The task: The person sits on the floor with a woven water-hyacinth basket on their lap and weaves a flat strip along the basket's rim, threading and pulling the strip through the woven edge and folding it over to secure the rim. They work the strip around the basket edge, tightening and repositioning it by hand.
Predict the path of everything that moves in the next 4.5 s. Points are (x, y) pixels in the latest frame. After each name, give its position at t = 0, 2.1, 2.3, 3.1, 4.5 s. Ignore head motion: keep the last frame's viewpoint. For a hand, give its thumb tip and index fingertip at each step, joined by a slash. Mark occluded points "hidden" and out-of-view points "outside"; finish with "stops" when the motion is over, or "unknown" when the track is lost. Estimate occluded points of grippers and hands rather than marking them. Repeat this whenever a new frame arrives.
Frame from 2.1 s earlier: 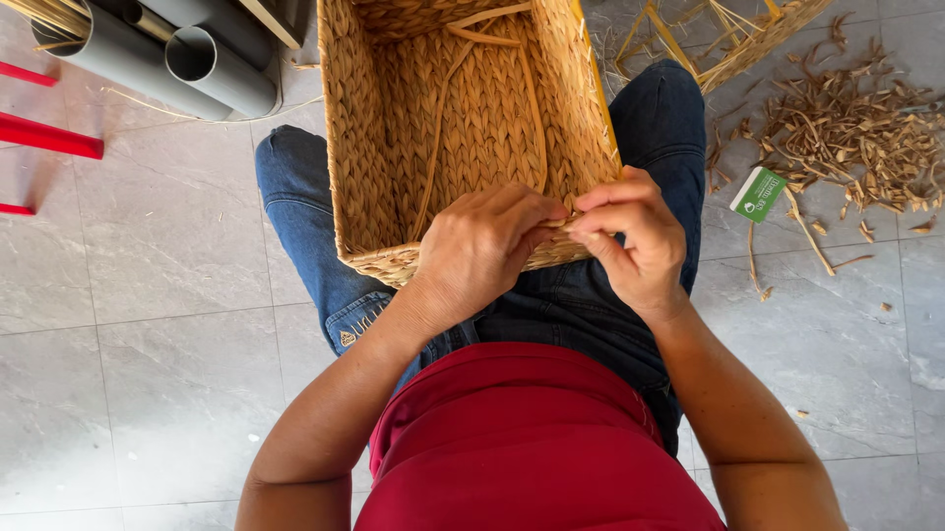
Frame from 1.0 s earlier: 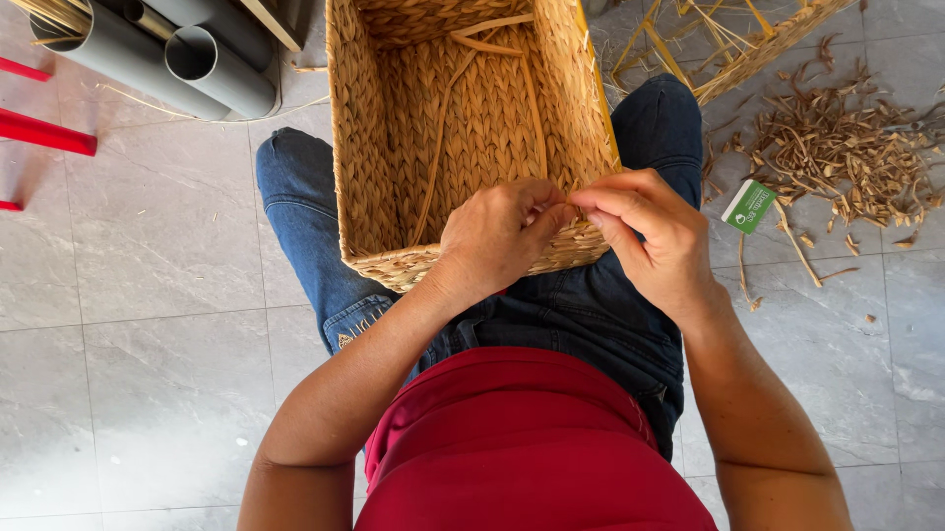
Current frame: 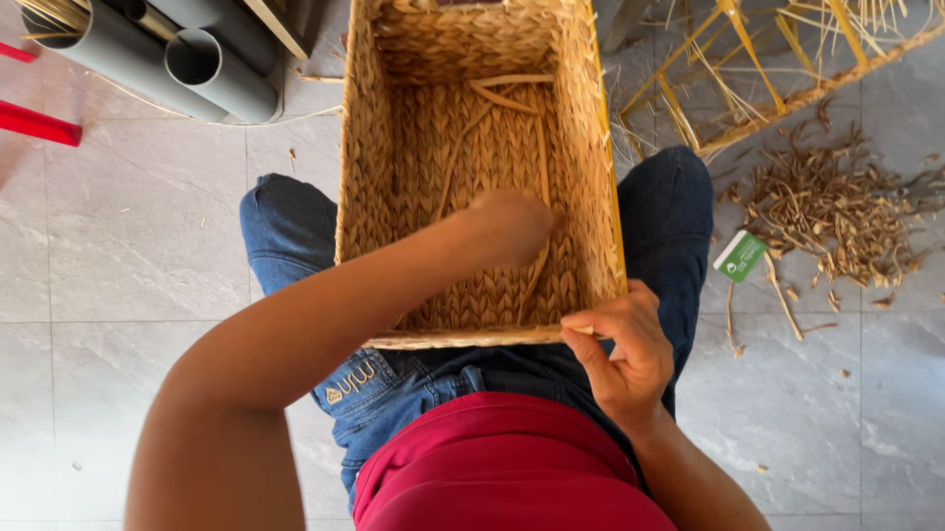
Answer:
woven water-hyacinth basket: (475, 174) (458, 272) (474, 262) (504, 229) (520, 208)
long flat water-hyacinth strip: (542, 140) hidden outside outside (897, 475)
left hand: (528, 247)/(550, 224) outside/(534, 499) (585, 426)/(584, 401) (639, 415)/(633, 389) (647, 377)/(627, 360)

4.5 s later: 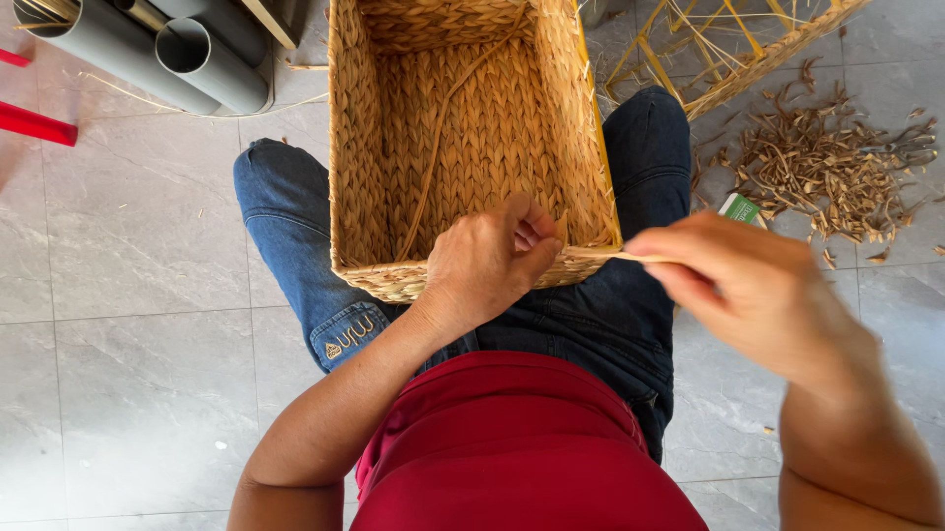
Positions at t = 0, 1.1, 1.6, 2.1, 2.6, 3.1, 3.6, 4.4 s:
long flat water-hyacinth strip: (664, 258) (739, 63) (572, 40) (563, 58) (541, 59) (553, 63) (535, 96) (667, 425)
left hand: (553, 243)/(542, 237) (559, 247)/(557, 241) (555, 246)/(544, 245) (554, 246)/(537, 247) (553, 264)/(539, 248) (544, 255)/(535, 246) (548, 245)/(534, 243) (560, 247)/(544, 241)

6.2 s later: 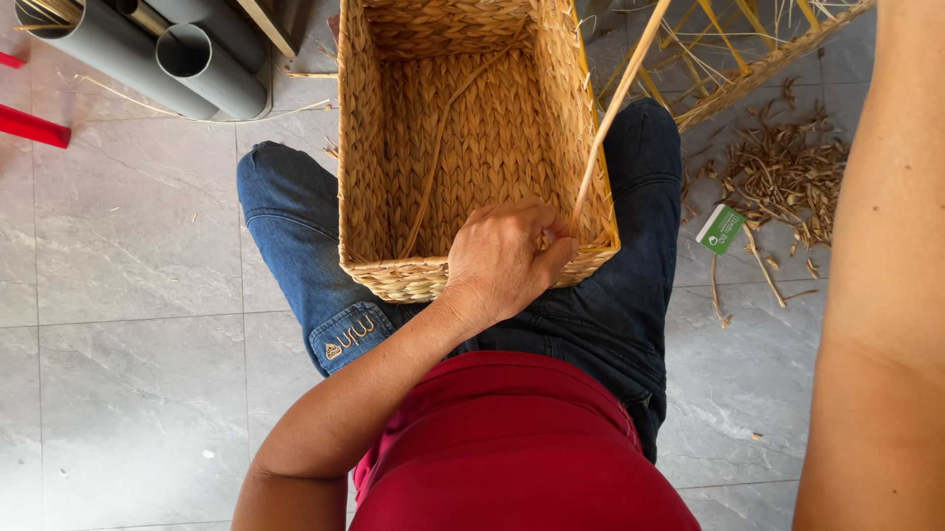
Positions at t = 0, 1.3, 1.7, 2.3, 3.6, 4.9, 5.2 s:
long flat water-hyacinth strip: (638, 59) (695, 52) (637, 58) (719, 104) (567, 115) (783, 299) (719, 128)
left hand: (569, 245)/(556, 241) (566, 247)/(554, 242) (568, 249)/(555, 243) (565, 247)/(558, 241) (560, 243)/(546, 241) (556, 263)/(560, 249) (552, 269)/(563, 252)

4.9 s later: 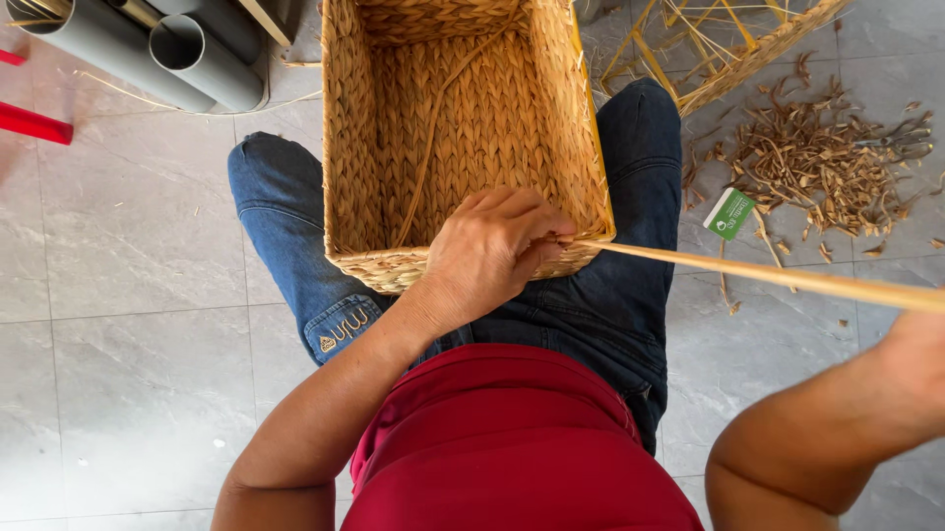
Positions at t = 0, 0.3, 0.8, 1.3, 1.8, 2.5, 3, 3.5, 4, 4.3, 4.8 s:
long flat water-hyacinth strip: (812, 282) (740, 88) (614, 68) (689, 61) (704, 66) (693, 55) (674, 60) (712, 68) (686, 59) (661, 57) (622, 58)
left hand: (556, 245)/(561, 229) (552, 252)/(565, 234) (577, 230)/(565, 232) (585, 227)/(571, 224) (592, 253)/(581, 232) (586, 258)/(570, 234) (582, 260)/(570, 231) (584, 260)/(574, 235) (580, 261)/(562, 232) (571, 251)/(562, 238) (571, 233)/(556, 228)
right hand: outside (873, 2)/outside unknown

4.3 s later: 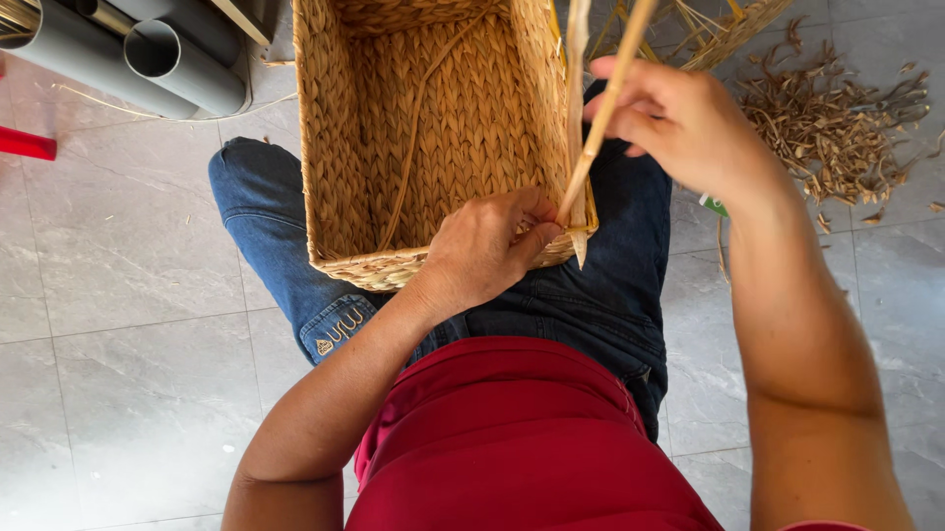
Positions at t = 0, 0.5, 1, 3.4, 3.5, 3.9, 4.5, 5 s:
woven water-hyacinth basket: (440, 124) (440, 122) (443, 115) (469, 114) (469, 112) stops
long flat water-hyacinth strip: (633, 32) (593, 37) (680, 375) (718, 82) (687, 73) (688, 59) (630, 36) (586, 48)
left hand: (555, 235)/(546, 223) (555, 217)/(540, 213) (562, 208)/(545, 212) (599, 225)/(583, 218) (601, 223)/(583, 216) (604, 237)/(591, 221) (609, 228)/(593, 213) (612, 220)/(587, 214)
right hand: (601, 128)/(592, 87) (607, 287)/(608, 276) (610, 274)/(590, 251) unknown

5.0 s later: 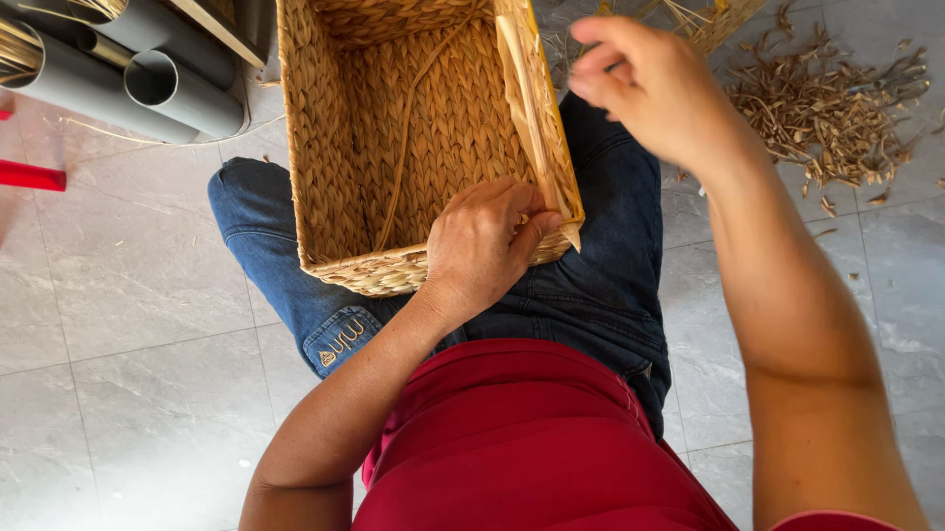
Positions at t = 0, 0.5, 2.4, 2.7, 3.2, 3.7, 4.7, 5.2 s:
long flat water-hyacinth strip: (515, 66) (634, 292) (784, 64) (707, 55) (624, 31) (706, 48) (688, 49) (699, 55)
left hand: (556, 219)/(535, 215) (559, 213)/(533, 211) (574, 218)/(562, 210) (581, 218)/(566, 207) (573, 210)/(561, 202) (559, 223)/(550, 208) stops
right hand: (580, 95)/(571, 68) (710, 358)/(727, 349) outside outside (561, 50)/(566, 55) (616, 22)/(608, 13) (589, 86)/(562, 81) (588, 72)/(571, 75)

